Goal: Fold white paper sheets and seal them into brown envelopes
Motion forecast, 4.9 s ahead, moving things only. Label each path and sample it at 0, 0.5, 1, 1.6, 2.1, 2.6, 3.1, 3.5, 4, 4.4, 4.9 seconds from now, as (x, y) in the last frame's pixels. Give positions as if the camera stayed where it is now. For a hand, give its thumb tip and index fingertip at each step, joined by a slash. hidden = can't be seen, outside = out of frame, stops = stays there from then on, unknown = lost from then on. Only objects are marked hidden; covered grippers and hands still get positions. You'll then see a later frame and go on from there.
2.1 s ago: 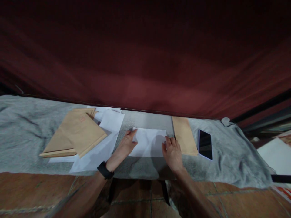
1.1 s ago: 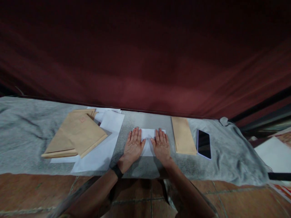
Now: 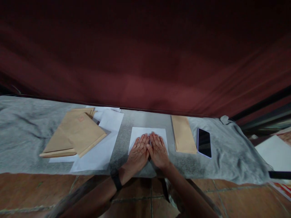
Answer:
left hand: (146, 149)/(149, 138) (147, 142)/(150, 132) (145, 139)/(146, 129) (139, 140)/(137, 130) (150, 156)/(153, 143) (152, 158)/(152, 144) (154, 160)/(151, 144) (138, 151)/(135, 139) (146, 141)/(149, 132) (146, 139)/(146, 130) (143, 138)/(139, 128)
right hand: (148, 146)/(150, 136) (149, 139)/(150, 131) (153, 138)/(156, 129) (157, 140)/(163, 131) (146, 151)/(147, 139) (151, 149)/(152, 138) (156, 147)/(159, 136) (159, 147)/(163, 138) (149, 138)/(149, 131) (150, 138)/(152, 130) (162, 137)/(165, 130)

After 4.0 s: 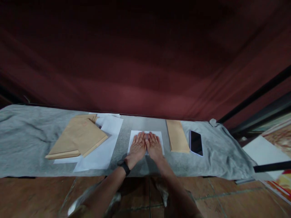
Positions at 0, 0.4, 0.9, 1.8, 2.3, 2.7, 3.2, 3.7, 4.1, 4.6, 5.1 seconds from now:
white paper sheet: (146, 142) (146, 142) (148, 143) (147, 121) (144, 149) (145, 150) (144, 150) (145, 140) stops
left hand: (144, 143)/(146, 134) (144, 140)/(144, 132) (141, 140)/(137, 131) (130, 126)/(128, 118) (148, 144)/(153, 140) (150, 143)/(153, 136) (144, 145)/(146, 137) (131, 149)/(138, 139) (137, 148)/(138, 148) (138, 143)/(139, 142) (138, 142)/(139, 140)
right hand: (146, 139)/(147, 134) (148, 139)/(149, 133) (158, 139)/(161, 132) (164, 131)/(160, 129) (145, 164)/(145, 166) (146, 170)/(140, 166) (158, 164)/(149, 154) (157, 149)/(151, 146) (156, 148)/(152, 148) (156, 145)/(155, 144) (157, 144)/(156, 141)

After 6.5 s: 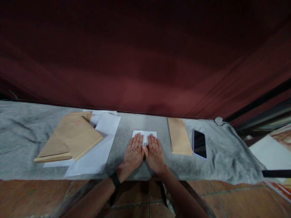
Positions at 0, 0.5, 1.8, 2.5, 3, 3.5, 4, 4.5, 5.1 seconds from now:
white paper sheet: (145, 139) (145, 139) (146, 139) (157, 125) (147, 138) (146, 142) stops
left hand: (141, 148)/(143, 135) (140, 145)/(139, 135) (138, 149)/(144, 141) (139, 132)/(131, 123) (137, 139)/(136, 127) (135, 141)/(139, 128) (137, 141)/(141, 132) (146, 151)/(150, 138) (144, 147)/(139, 136)
right hand: (145, 148)/(148, 137) (153, 144)/(155, 135) (159, 143)/(153, 134) (160, 131)/(156, 131) (159, 137)/(160, 138) (160, 146)/(159, 142) (160, 146)/(160, 141) (146, 146)/(148, 137) (151, 147)/(156, 137)

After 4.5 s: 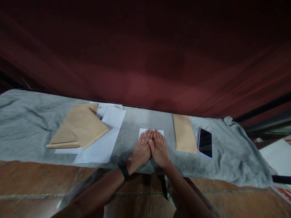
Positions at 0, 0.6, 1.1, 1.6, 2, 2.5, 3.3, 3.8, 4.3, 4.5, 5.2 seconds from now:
left hand: (150, 145)/(154, 134) (148, 142)/(144, 130) (153, 147)/(151, 134) (153, 152)/(154, 139) (147, 148)/(154, 142) (148, 149)/(154, 143) (148, 145)/(149, 133) (147, 141)/(144, 130) (150, 144)/(151, 132) (150, 146)/(153, 135) (148, 141)/(145, 130)
right hand: (150, 141)/(152, 133) (155, 142)/(161, 133) (158, 141)/(162, 131) (151, 142)/(152, 132) (157, 136)/(156, 129) (157, 137)/(156, 130) (151, 144)/(153, 134) (156, 144)/(161, 133) (155, 144)/(159, 132) (149, 147)/(151, 134) (155, 144)/(161, 133)

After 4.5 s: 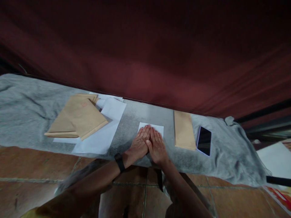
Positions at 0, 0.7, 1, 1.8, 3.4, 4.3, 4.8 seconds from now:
left hand: (149, 141)/(152, 130) (147, 136)/(145, 125) stops
right hand: (148, 141)/(151, 129) (155, 139)/(160, 129) (157, 139)/(162, 129) (154, 136)/(158, 127) (160, 136)/(159, 140) (147, 138)/(150, 128) (152, 138)/(156, 129)

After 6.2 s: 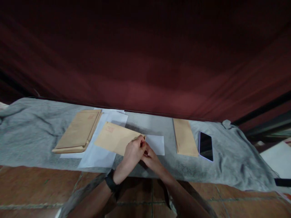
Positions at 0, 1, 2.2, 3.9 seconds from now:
brown envelope: (119, 139) (139, 144) (145, 147) (151, 145)
left hand: (143, 143)/(144, 145) (147, 156)/(152, 132) (150, 160)/(158, 137) (144, 156)/(151, 134)
right hand: (139, 153)/(136, 143) (157, 147)/(156, 147) (162, 148)/(161, 148) unknown

